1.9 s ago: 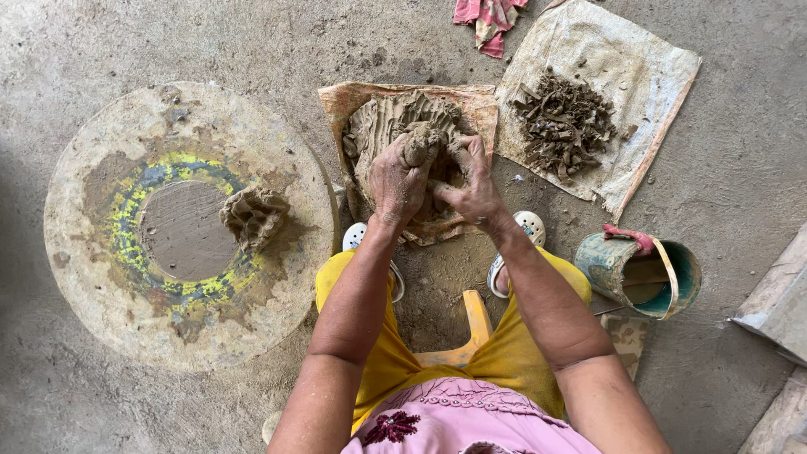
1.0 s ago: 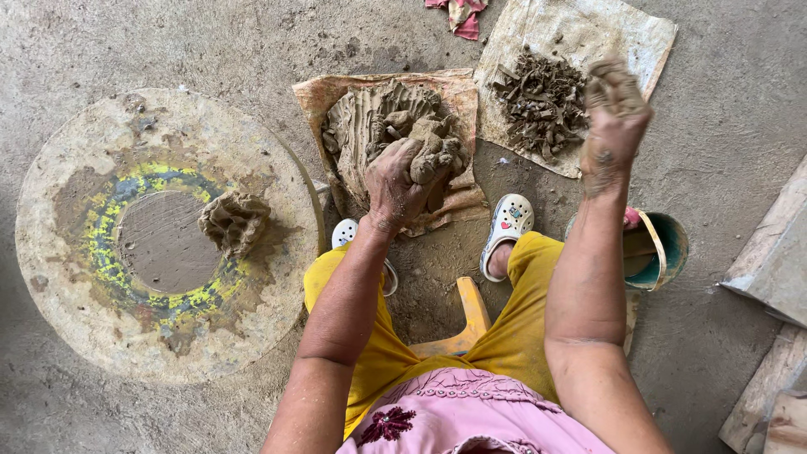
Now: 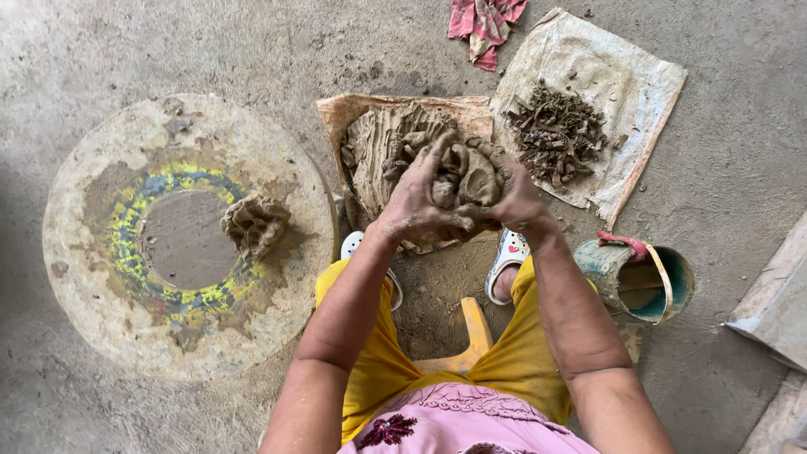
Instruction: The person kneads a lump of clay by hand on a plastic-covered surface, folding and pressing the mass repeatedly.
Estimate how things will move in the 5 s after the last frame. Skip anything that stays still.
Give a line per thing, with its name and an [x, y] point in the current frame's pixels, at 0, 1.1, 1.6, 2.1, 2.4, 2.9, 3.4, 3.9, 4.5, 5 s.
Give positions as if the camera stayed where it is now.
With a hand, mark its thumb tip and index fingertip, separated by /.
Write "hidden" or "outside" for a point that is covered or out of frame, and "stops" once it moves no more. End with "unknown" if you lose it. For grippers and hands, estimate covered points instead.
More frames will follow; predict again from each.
large lump of brown clay: [464, 177] [451, 156] [454, 180] [458, 172] [468, 173] [479, 166] [462, 182] [443, 160] [475, 158] [468, 180]
left hand: [475, 224]/[445, 121] [390, 160]/[391, 144] [430, 166]/[417, 112] [395, 151]/[429, 114] [476, 193]/[437, 131] [478, 187]/[434, 127] [470, 178]/[452, 145] [408, 149]/[397, 135] [430, 160]/[419, 117] [467, 175]/[454, 149]
right hand: [464, 209]/[470, 152] [479, 177]/[495, 150] [478, 176]/[479, 167] [494, 157]/[493, 150] [492, 160]/[495, 151] [501, 164]/[509, 146] [480, 179]/[498, 156] [437, 208]/[497, 131] [512, 160]/[520, 160] [481, 167]/[485, 158]

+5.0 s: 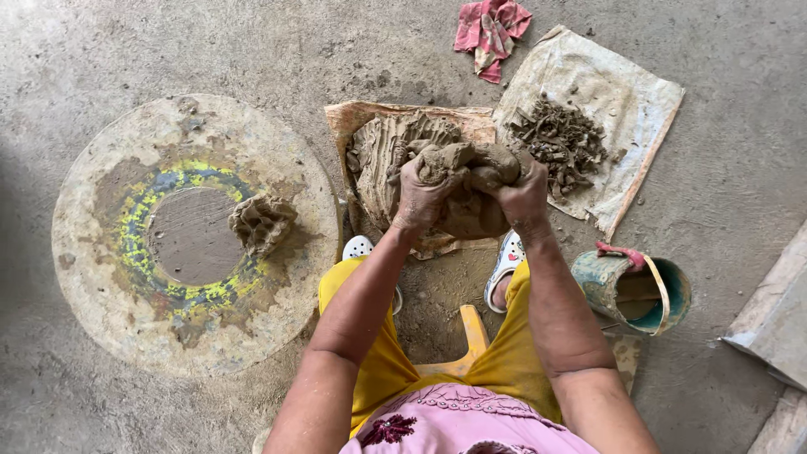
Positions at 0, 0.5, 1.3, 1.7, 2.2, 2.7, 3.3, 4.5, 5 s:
large lump of brown clay: [470, 183] [448, 161] [481, 162] [487, 172] [477, 181] [459, 177] [432, 169] [441, 166] [448, 169]
left hand: [470, 178]/[457, 153] [406, 156]/[406, 134] [482, 187]/[425, 103] [453, 153]/[446, 136] [452, 159]/[451, 144] [409, 147]/[422, 140] [399, 144]/[398, 136] [401, 141]/[396, 129] [398, 139]/[408, 131]
right hand: [483, 171]/[487, 162] [446, 204]/[466, 152] [502, 179]/[533, 156] [503, 180]/[506, 175] [506, 184]/[509, 167] [509, 163]/[542, 115] [468, 183]/[472, 171] [459, 226]/[461, 222] [599, 142]/[607, 126]

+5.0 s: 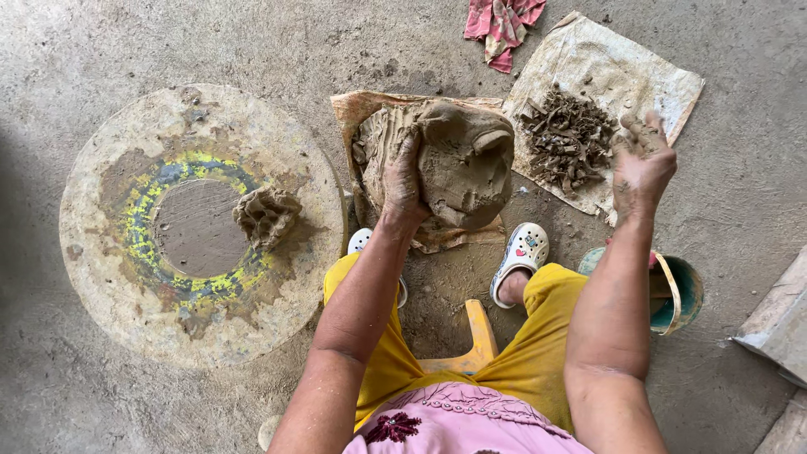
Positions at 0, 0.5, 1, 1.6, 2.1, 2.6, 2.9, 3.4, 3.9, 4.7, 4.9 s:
large lump of brown clay: [463, 164] [450, 158] [449, 159] [449, 158] [459, 163] [459, 155] [479, 155] [496, 152] [495, 159] [493, 174] [495, 176]
left hand: [412, 133]/[423, 124] [412, 135]/[413, 125] [414, 136]/[418, 129] [406, 133]/[408, 124] [411, 133]/[411, 118] [408, 143]/[440, 128] [407, 150]/[460, 138] [498, 192]/[441, 95] [460, 140]/[454, 118] [480, 178]/[471, 147] [485, 176]/[480, 152]
right hand: [621, 140]/[631, 124] [472, 188]/[470, 184] [449, 208]/[461, 182] [501, 190]/[503, 200] [613, 139]/[651, 105] [455, 201]/[508, 122] [503, 179]/[518, 139] [526, 167]/[521, 153] [515, 167]/[511, 175] [508, 197]/[509, 197] [513, 188]/[515, 183]

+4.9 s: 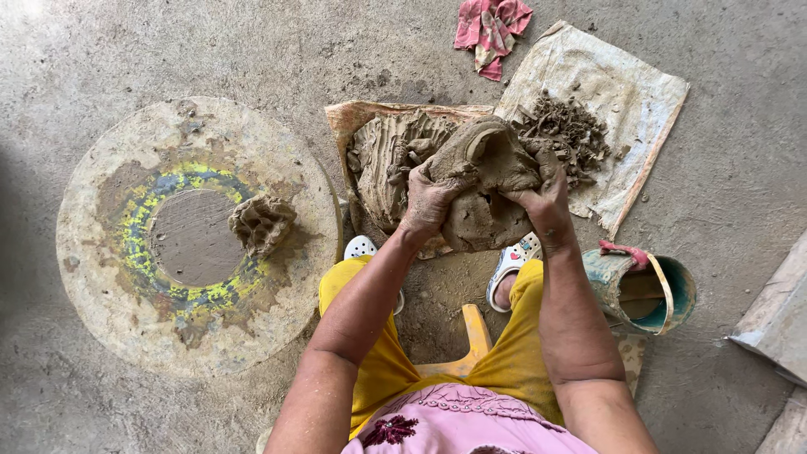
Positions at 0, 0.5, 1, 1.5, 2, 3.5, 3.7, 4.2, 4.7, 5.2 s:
large lump of brown clay: [485, 179] [463, 159] [488, 168] [484, 210] [456, 173] [476, 181] [473, 173] [491, 170] [450, 152] [472, 153]
left hand: [475, 179]/[470, 156] [446, 159]/[441, 144] [446, 208]/[435, 134] [464, 172]/[467, 164] [402, 147]/[414, 137] [437, 163]/[447, 144] [418, 150]/[416, 117] [472, 162]/[463, 147] [414, 137]/[412, 130] [440, 150]/[438, 138]
right hand: [504, 191]/[506, 186] [474, 226]/[509, 128] [512, 182]/[528, 164] [498, 195]/[508, 156] [468, 223]/[479, 170] [498, 197]/[497, 176] [482, 186]/[485, 179] [491, 184]/[499, 173] [453, 229]/[530, 127] [481, 176]/[507, 144]

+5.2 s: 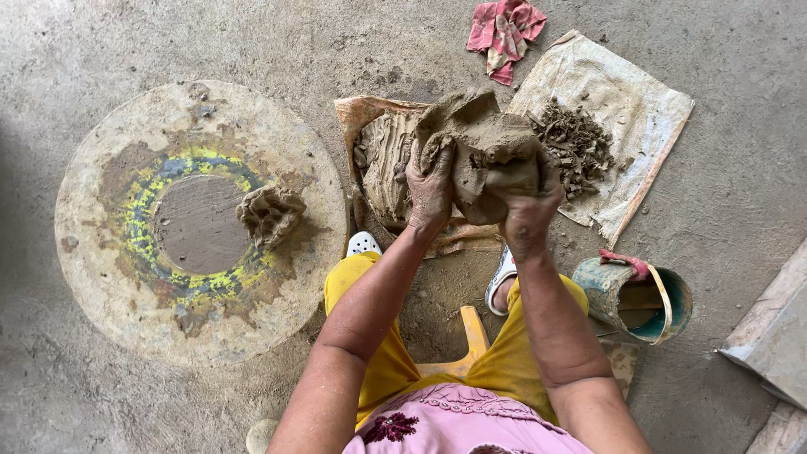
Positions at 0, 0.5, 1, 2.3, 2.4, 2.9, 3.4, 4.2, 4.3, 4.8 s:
large lump of brown clay: [482, 154] [522, 173] [489, 180] [506, 186] [498, 195] [478, 190] [470, 174] [486, 178] [484, 180] [495, 225]
left hand: [448, 149]/[447, 138] [405, 140]/[404, 126] [497, 188]/[483, 149] [468, 172]/[450, 104] [467, 190]/[471, 127] [457, 158]/[461, 146] [442, 147]/[449, 130] [491, 183]/[487, 149] [488, 173]/[484, 154] [417, 209]/[431, 193]
right hand: [491, 178]/[518, 147] [537, 182]/[554, 173] [515, 186]/[529, 159] [528, 174]/[533, 165] [519, 177]/[517, 168] [521, 200]/[565, 128] [470, 190]/[502, 155] [512, 178]/[515, 160] [503, 183]/[515, 154] [503, 243]/[543, 192]

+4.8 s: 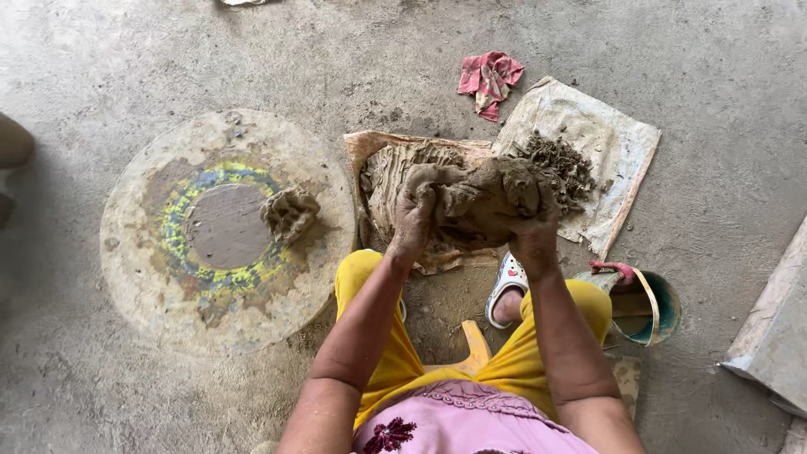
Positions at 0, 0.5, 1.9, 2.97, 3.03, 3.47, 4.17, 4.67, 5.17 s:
large lump of brown clay: [487, 199] [491, 262] [480, 270] [483, 243] [488, 248] [496, 230] [493, 244] [479, 180] [522, 174]
left hand: [424, 185]/[434, 174] [469, 307]/[477, 221] [471, 244]/[469, 231] [484, 238]/[483, 216] [472, 225]/[473, 212] [445, 207]/[450, 208] [503, 264]/[490, 208] [447, 160]/[462, 157] [443, 187]/[463, 163]
right hand: [495, 218]/[523, 173] [495, 256]/[502, 234] [490, 274]/[497, 241] [494, 249]/[520, 201] [501, 264]/[524, 194] [516, 256]/[535, 217] [489, 257]/[515, 224] [481, 211]/[517, 148] [538, 157]/[545, 150]

